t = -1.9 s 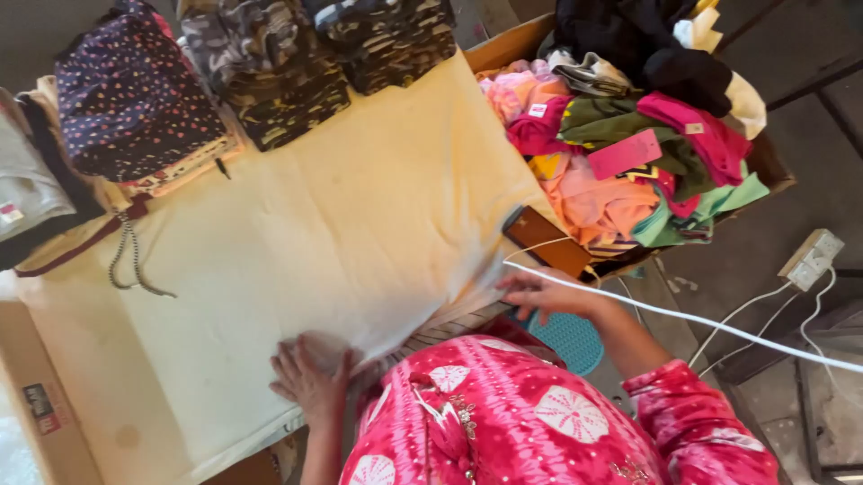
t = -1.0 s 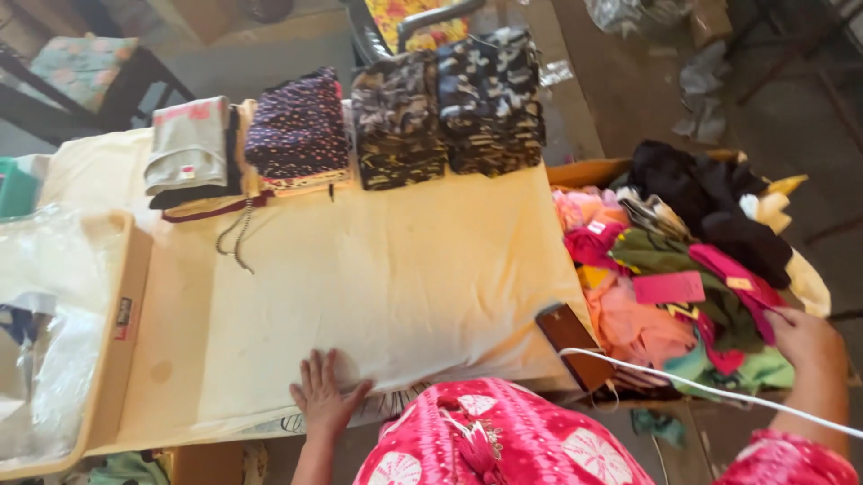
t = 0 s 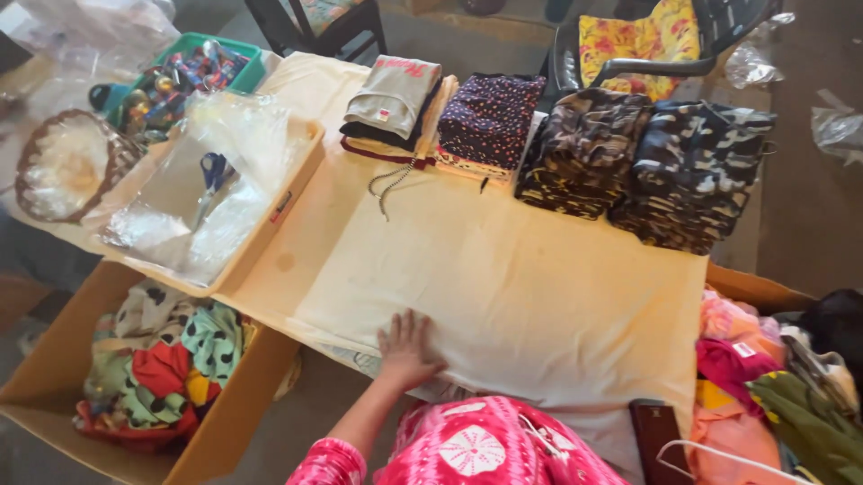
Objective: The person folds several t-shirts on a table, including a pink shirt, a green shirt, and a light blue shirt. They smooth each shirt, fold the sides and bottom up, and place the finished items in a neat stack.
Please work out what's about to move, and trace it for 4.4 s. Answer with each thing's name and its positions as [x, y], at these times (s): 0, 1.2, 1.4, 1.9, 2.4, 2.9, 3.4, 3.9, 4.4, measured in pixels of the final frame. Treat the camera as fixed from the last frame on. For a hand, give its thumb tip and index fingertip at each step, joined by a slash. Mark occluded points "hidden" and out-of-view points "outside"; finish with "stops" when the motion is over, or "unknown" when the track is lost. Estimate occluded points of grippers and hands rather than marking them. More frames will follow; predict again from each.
bright pink printed t-shirt with tag: hidden [501, 282] [491, 282] [451, 273] [387, 280] [453, 244] [464, 256] [451, 266] [444, 265]
left hand: [445, 365]/[424, 317] [448, 251]/[456, 238] [438, 239]/[441, 232] [419, 226]/[412, 201] [308, 202]/[298, 207] [347, 207]/[323, 178] [411, 276]/[433, 251] [383, 290]/[383, 285] [341, 265]/[340, 267]

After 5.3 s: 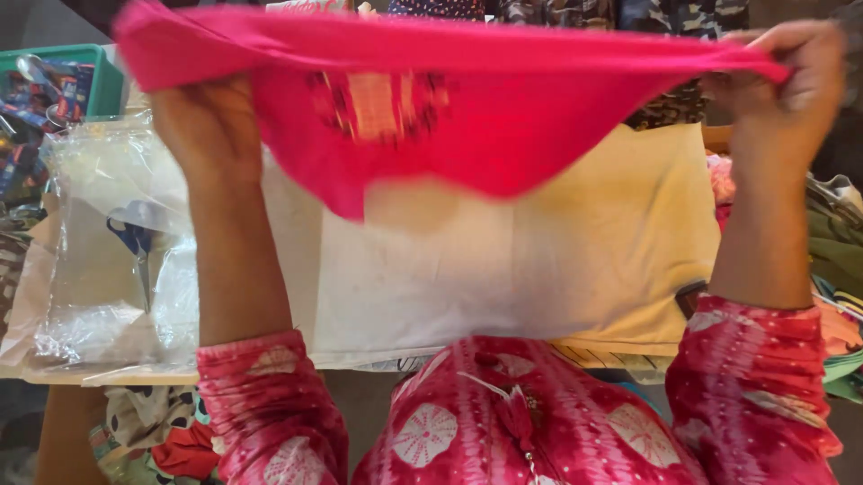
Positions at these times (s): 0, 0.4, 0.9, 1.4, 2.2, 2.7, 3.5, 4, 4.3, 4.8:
bright pink printed t-shirt with tag: [452, 108] [455, 135] [473, 245] [483, 174] [481, 207] [484, 235] [487, 219] [488, 258] [483, 256] [489, 250]
left hand: [157, 59]/[173, 30] [225, 210]/[206, 195] [343, 353]/[346, 341] [255, 174]/[259, 160] [322, 299]/[308, 277] [350, 345]/[351, 329] [356, 287]/[331, 289] [334, 341]/[315, 329] [350, 296]/[349, 273] [365, 265]/[367, 245]
right hand: [734, 65]/[749, 61] [710, 181]/[729, 177] [647, 289]/[647, 281] [711, 143]/[716, 138] [685, 263]/[686, 256] [658, 309]/[650, 295] [631, 263]/[656, 258] [655, 298]/[674, 284] [633, 275]/[636, 254] [621, 270]/[627, 252]

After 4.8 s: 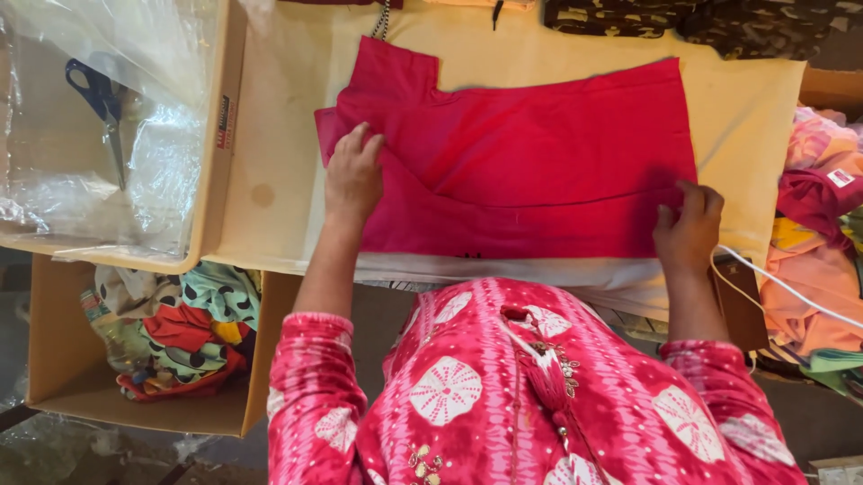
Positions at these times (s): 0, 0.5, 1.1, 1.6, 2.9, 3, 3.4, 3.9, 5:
bright pink printed t-shirt with tag: [519, 164] [505, 154] [517, 173] [514, 161] [521, 153] [523, 155] [525, 155] [521, 165] [518, 191]
left hand: [377, 162]/[381, 138] [320, 171]/[306, 163] [331, 131]/[323, 123] [335, 128]/[323, 126] [378, 224]/[383, 225] [377, 223]/[381, 224] [359, 208]/[349, 194] [341, 154]/[328, 137] [341, 156]/[336, 147]
right hand: [660, 207]/[674, 187] [627, 218]/[647, 191] [637, 234]/[658, 207] [630, 224]/[651, 196] [453, 201]/[439, 171] [448, 198]/[434, 179] [469, 214]/[461, 211] [586, 172]/[582, 162] [695, 190]/[694, 172]

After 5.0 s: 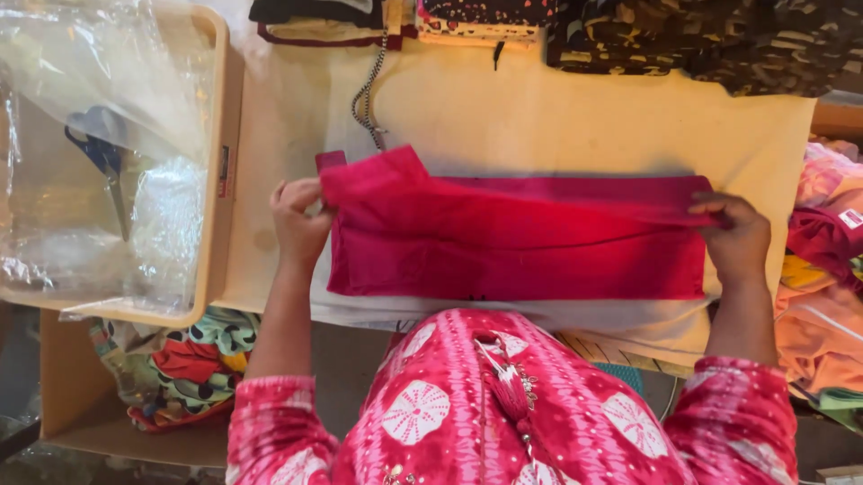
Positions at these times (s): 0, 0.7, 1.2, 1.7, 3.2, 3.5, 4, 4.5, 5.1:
bright pink printed t-shirt with tag: [515, 232] [514, 247] [515, 237] [514, 246] [499, 239] [511, 234] [522, 239] [453, 242] [452, 239]
left hand: [335, 201]/[330, 194] [339, 266]/[349, 272] [379, 219]/[348, 180] [374, 310]/[381, 279] [425, 259]/[410, 215] [431, 257]/[418, 213] [519, 254]/[510, 215] [466, 218]/[476, 210] [478, 239]/[476, 193]
right hand: [697, 224]/[696, 208] [698, 268]/[677, 253] [628, 221]/[653, 190] [527, 261]/[520, 244] [544, 227]/[560, 200] [680, 230]/[722, 220] [664, 234]/[673, 217] [524, 261]/[530, 228] [551, 240]/[570, 204]

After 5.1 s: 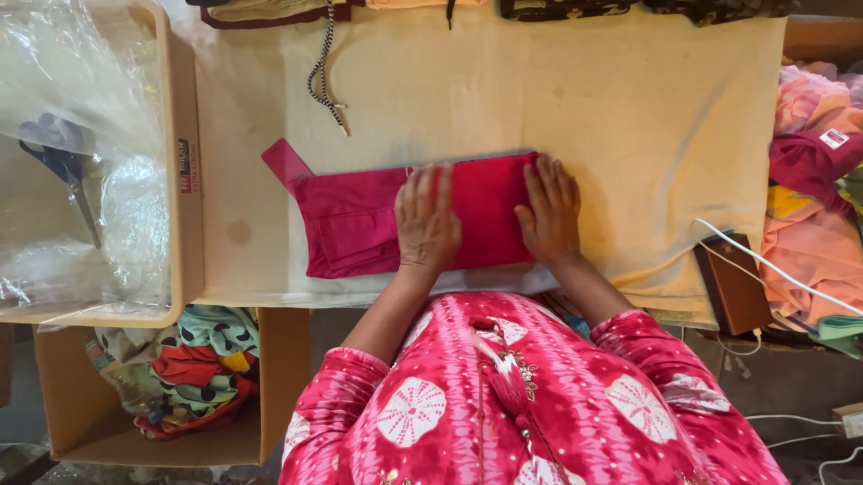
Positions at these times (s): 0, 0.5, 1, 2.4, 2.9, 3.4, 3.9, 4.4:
bright pink printed t-shirt with tag: [418, 216] [417, 217] [450, 206] [419, 210] [414, 204] [449, 188] stops
left hand: [445, 212]/[436, 166] [477, 223]/[449, 174] [474, 244]/[451, 197] [379, 243]/[348, 205] [425, 232]/[420, 191] [402, 183]/[411, 172] [404, 232]/[389, 225] [399, 230]/[386, 228]
right hand: [518, 204]/[531, 165] [520, 210]/[535, 198] [563, 189]/[546, 169] [476, 219]/[488, 201] [486, 196]/[477, 195] [501, 205]/[489, 190] [492, 230]/[503, 213] [500, 300]/[485, 259]

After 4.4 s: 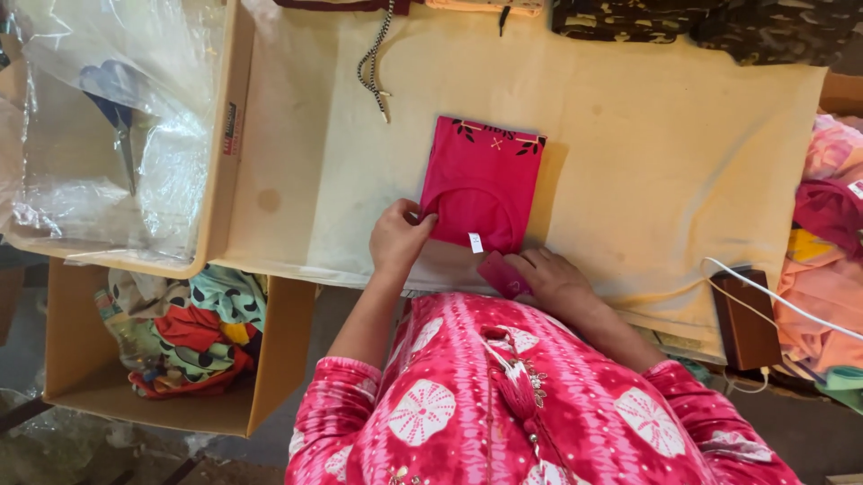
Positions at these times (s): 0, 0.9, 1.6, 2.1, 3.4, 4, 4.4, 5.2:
bright pink printed t-shirt with tag: [483, 185] [489, 180] [493, 182] [487, 179] [471, 187] outside outside outside
left hand: [430, 216]/[416, 211] [439, 222]/[448, 205] [442, 200]/[442, 195] [440, 214]/[415, 189] [451, 199]/[439, 185] outside outside outside
right hand: [516, 301]/[508, 258] [526, 229]/[511, 216] [502, 205]/[509, 198] [510, 194]/[525, 160] [550, 233]/[555, 201] [575, 236]/[589, 203] [572, 234]/[585, 202] [571, 231]/[584, 198]

